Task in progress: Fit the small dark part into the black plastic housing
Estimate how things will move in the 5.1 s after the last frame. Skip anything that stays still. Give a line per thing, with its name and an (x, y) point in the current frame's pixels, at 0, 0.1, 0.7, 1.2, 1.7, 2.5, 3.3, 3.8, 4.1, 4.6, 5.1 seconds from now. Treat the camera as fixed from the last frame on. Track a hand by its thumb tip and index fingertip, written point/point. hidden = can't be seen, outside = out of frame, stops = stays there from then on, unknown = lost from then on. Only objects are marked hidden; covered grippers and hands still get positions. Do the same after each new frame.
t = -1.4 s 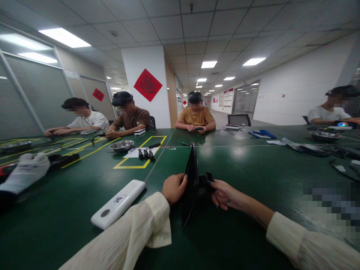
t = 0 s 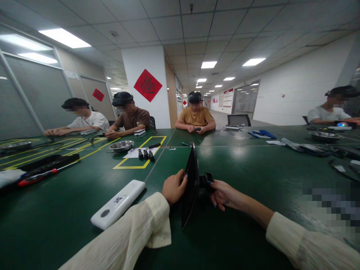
left hand: (187, 176)/(186, 181) (187, 176)/(186, 182) (186, 178)/(186, 183) (186, 177)/(185, 180) (187, 177)/(186, 181) (187, 176)/(185, 187) (187, 177)/(186, 184) (188, 176)/(185, 188) (187, 176)/(184, 189) (187, 175)/(183, 191) (186, 178)/(186, 186)

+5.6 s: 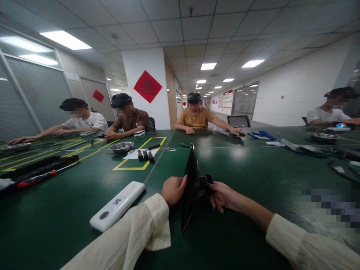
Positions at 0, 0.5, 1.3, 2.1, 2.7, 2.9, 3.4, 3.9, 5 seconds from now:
left hand: (187, 176)/(184, 190) (187, 177)/(186, 186) (187, 177)/(185, 183) (187, 177)/(186, 186) (186, 177)/(185, 184) (186, 177)/(185, 184) (187, 175)/(185, 187) (185, 179)/(185, 178) (187, 178)/(185, 183)

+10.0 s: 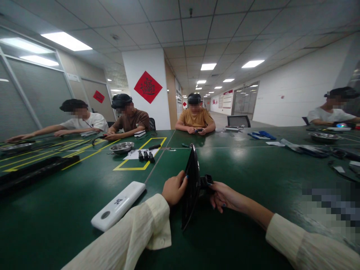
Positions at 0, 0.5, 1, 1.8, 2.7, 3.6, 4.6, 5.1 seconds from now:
left hand: (187, 178)/(186, 180) (187, 178)/(186, 186) (187, 177)/(186, 184) (187, 177)/(186, 184) (187, 178)/(186, 186) (187, 179)/(185, 185) (187, 179)/(184, 187) (186, 177)/(183, 189)

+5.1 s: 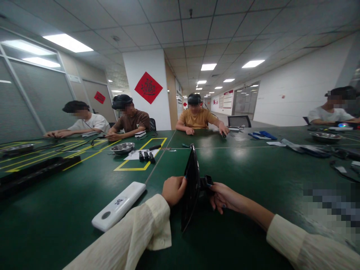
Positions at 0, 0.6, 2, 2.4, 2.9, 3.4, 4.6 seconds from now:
left hand: (186, 178)/(183, 190) (186, 180)/(184, 186) (187, 178)/(185, 188) (185, 179)/(185, 180) (185, 179)/(183, 189) (186, 178)/(185, 186) (187, 177)/(185, 186)

